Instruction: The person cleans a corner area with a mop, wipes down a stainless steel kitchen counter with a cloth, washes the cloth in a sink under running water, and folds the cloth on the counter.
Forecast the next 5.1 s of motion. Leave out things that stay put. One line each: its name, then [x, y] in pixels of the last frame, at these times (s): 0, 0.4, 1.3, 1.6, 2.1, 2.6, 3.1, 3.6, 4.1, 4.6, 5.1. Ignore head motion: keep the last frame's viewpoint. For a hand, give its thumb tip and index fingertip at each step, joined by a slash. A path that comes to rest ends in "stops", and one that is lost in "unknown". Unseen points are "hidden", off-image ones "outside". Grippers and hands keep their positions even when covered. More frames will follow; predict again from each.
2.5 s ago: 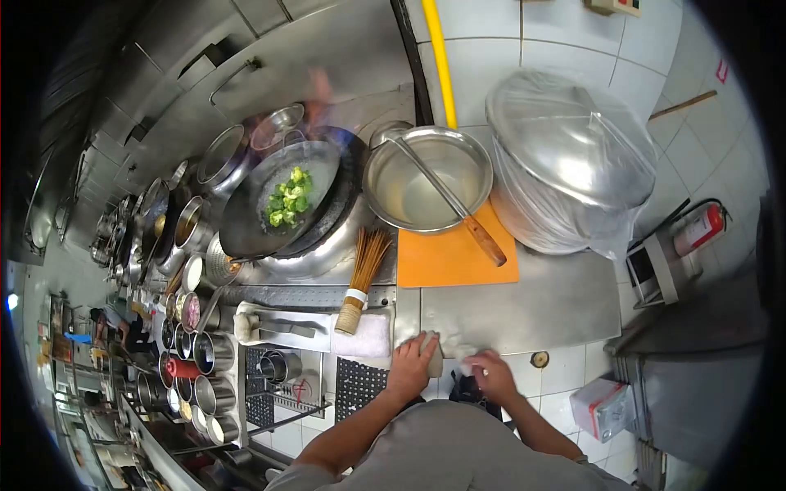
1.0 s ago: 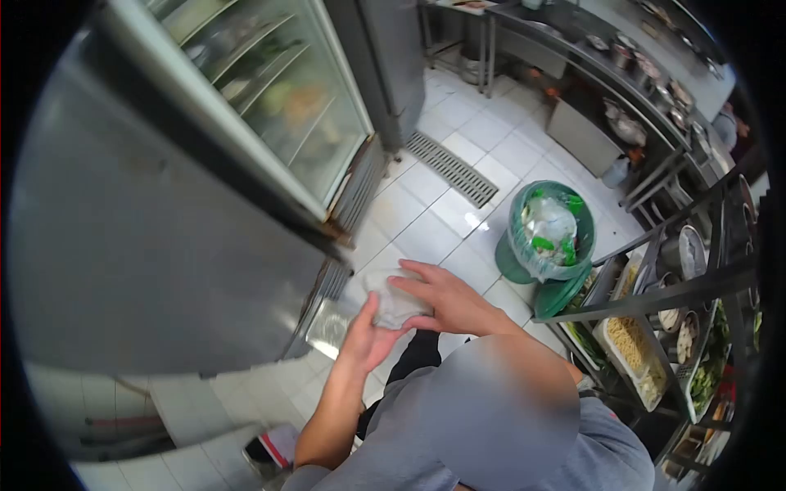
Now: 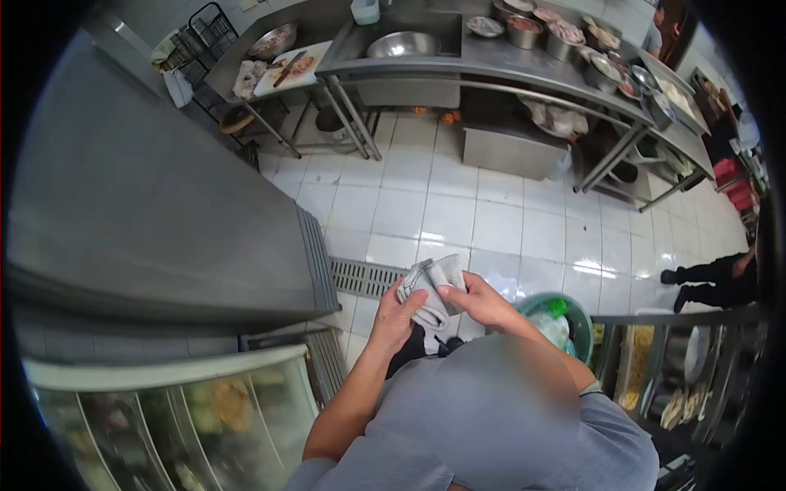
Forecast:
white cloth: [432, 290] [430, 146] [467, 52] [448, 25] [419, 5] [412, 7] [415, 21] [411, 10] [428, 9] [419, 27] [419, 7]
chrome faucet handle: hidden outside outside [421, 0] outside stops
left hand: [423, 292]/[423, 274] [403, 137]/[409, 139] outside [432, 6]/[432, 11] outside [406, 9]/[408, 8] [406, 12]/[412, 19] [413, 6]/[409, 10] [418, 14]/[428, 17] [410, 33]/[413, 38] [409, 0]/[415, 3]
right hand: [441, 288]/[435, 281] [449, 125]/[446, 135] [477, 47]/[480, 51] [457, 19]/[461, 26] [419, 1]/[418, 6] [414, 1]/[419, 1] [417, 8]/[424, 14] [414, 5]/[412, 11] outside [414, 11]/[415, 14] [418, 1]/[414, 6]

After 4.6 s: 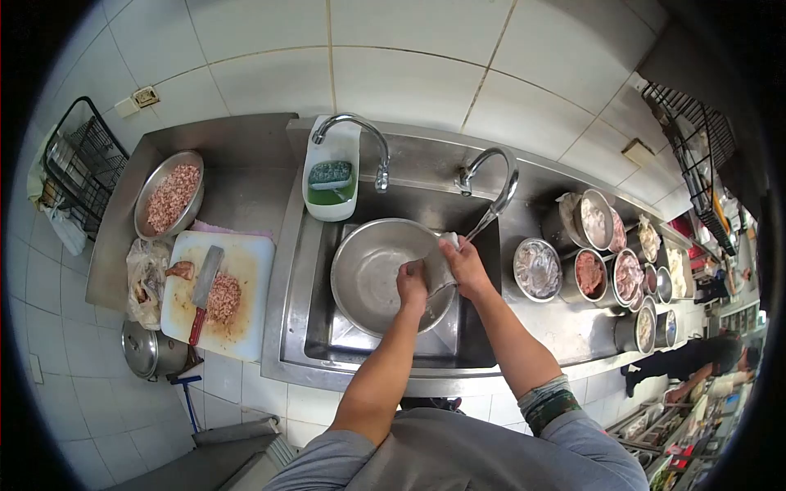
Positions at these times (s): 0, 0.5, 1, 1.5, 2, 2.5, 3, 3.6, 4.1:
white cloth: [438, 265] [459, 246] [454, 253] [456, 254] [464, 245] [449, 263] [425, 258] [452, 255] [472, 265]
chrome faucet handle: [463, 179] [463, 179] [463, 179] [463, 179] [463, 179] [463, 179] [463, 179] [478, 179] [516, 184]
left hand: [416, 259]/[416, 259] [446, 229]/[448, 221] [441, 265]/[424, 238] [458, 248]/[454, 238] [470, 237]/[464, 234] [451, 244]/[459, 242] [434, 244]/[443, 240] [461, 246]/[458, 246] [484, 278]/[479, 276]
right hand: [444, 243]/[441, 241] [458, 223]/[445, 228] [455, 225]/[448, 224] [471, 251]/[474, 242] [463, 255]/[470, 241] [451, 253]/[451, 239] [441, 229]/[436, 240] [467, 187]/[475, 185] [473, 263]/[468, 245]

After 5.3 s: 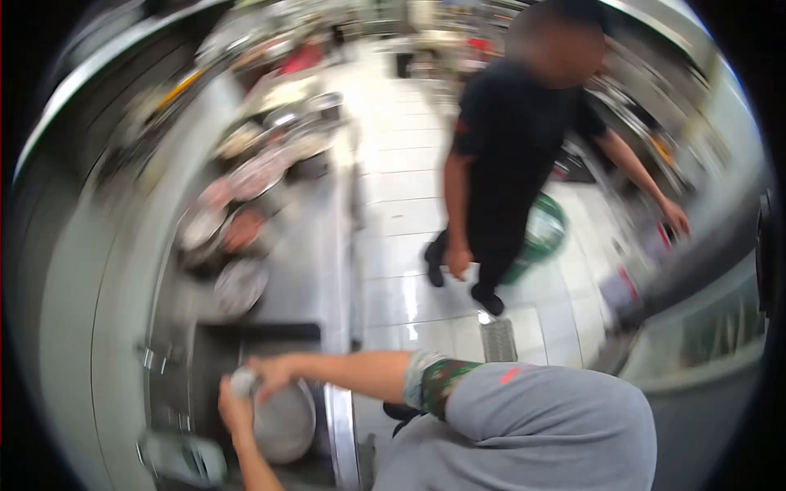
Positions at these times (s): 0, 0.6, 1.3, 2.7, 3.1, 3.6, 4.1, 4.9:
white cloth: [243, 382] [431, 314] [423, 248] [511, 164] [589, 161] [635, 157] [647, 146] [663, 144]
left hand: [248, 388]/[229, 376] [447, 328]/[425, 312] [437, 256]/[423, 251] [516, 165]/[504, 163] [593, 164]/[585, 160] [628, 146]/[630, 155] [639, 142]/[639, 148] [660, 138]/[660, 141]
right hand: [262, 404]/[253, 378] [543, 356]/[533, 351] [578, 378]/[574, 385] [626, 272]/[626, 277] [612, 251]/[613, 257] [638, 155]/[635, 158] [654, 147]/[652, 146] [665, 144]/[666, 145]

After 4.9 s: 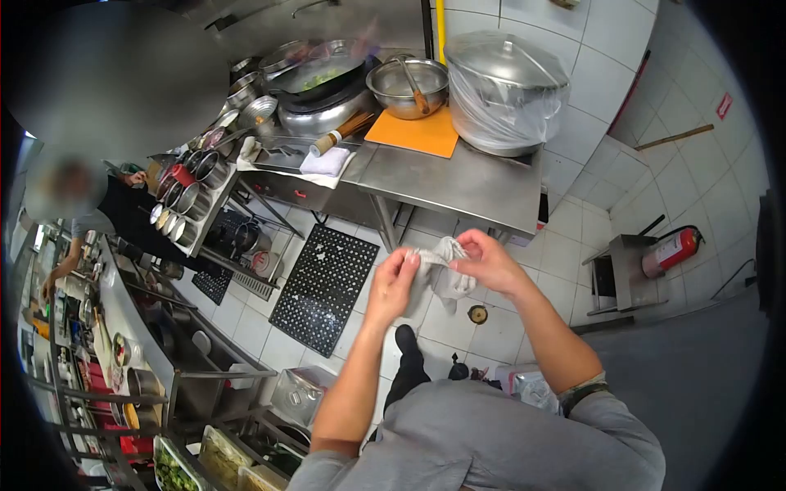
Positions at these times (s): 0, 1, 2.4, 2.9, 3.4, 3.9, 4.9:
white cloth: [442, 270] [494, 109] [504, 169] [491, 105] [471, 183] [461, 177] [466, 162]
left hand: [418, 257]/[423, 258] [456, 63]/[453, 60] [476, 153]/[473, 146] [450, 106]/[457, 99] [447, 203]/[446, 201] [439, 161]/[434, 162] [437, 182]/[446, 171]
right hand: [450, 259]/[451, 240] [539, 81]/[539, 77] [527, 160]/[527, 155] [527, 113]/[526, 108] [501, 192]/[499, 187] [478, 164]/[479, 151] [498, 183]/[493, 172]

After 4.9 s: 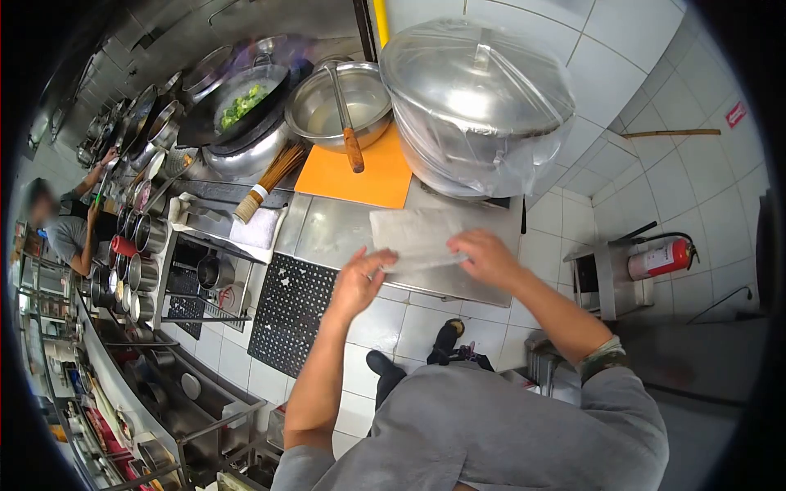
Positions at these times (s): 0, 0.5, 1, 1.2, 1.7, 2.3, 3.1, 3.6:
white cloth: [420, 239] [421, 254] [417, 254] [406, 260] [441, 237] [454, 255] [458, 252] [475, 259]
left hand: [382, 273]/[393, 259] [386, 253]/[380, 253] [388, 257]/[373, 259] [386, 258]/[372, 261] [443, 234]/[421, 219] [450, 244]/[435, 237] [453, 243]/[448, 247] [410, 298]/[395, 280]
right hand: [464, 262]/[457, 250] [448, 237]/[451, 228] [419, 228]/[418, 212] [431, 231]/[427, 219] [479, 230]/[468, 223] [495, 274]/[495, 256] [464, 241]/[467, 232] [463, 263]/[479, 238]

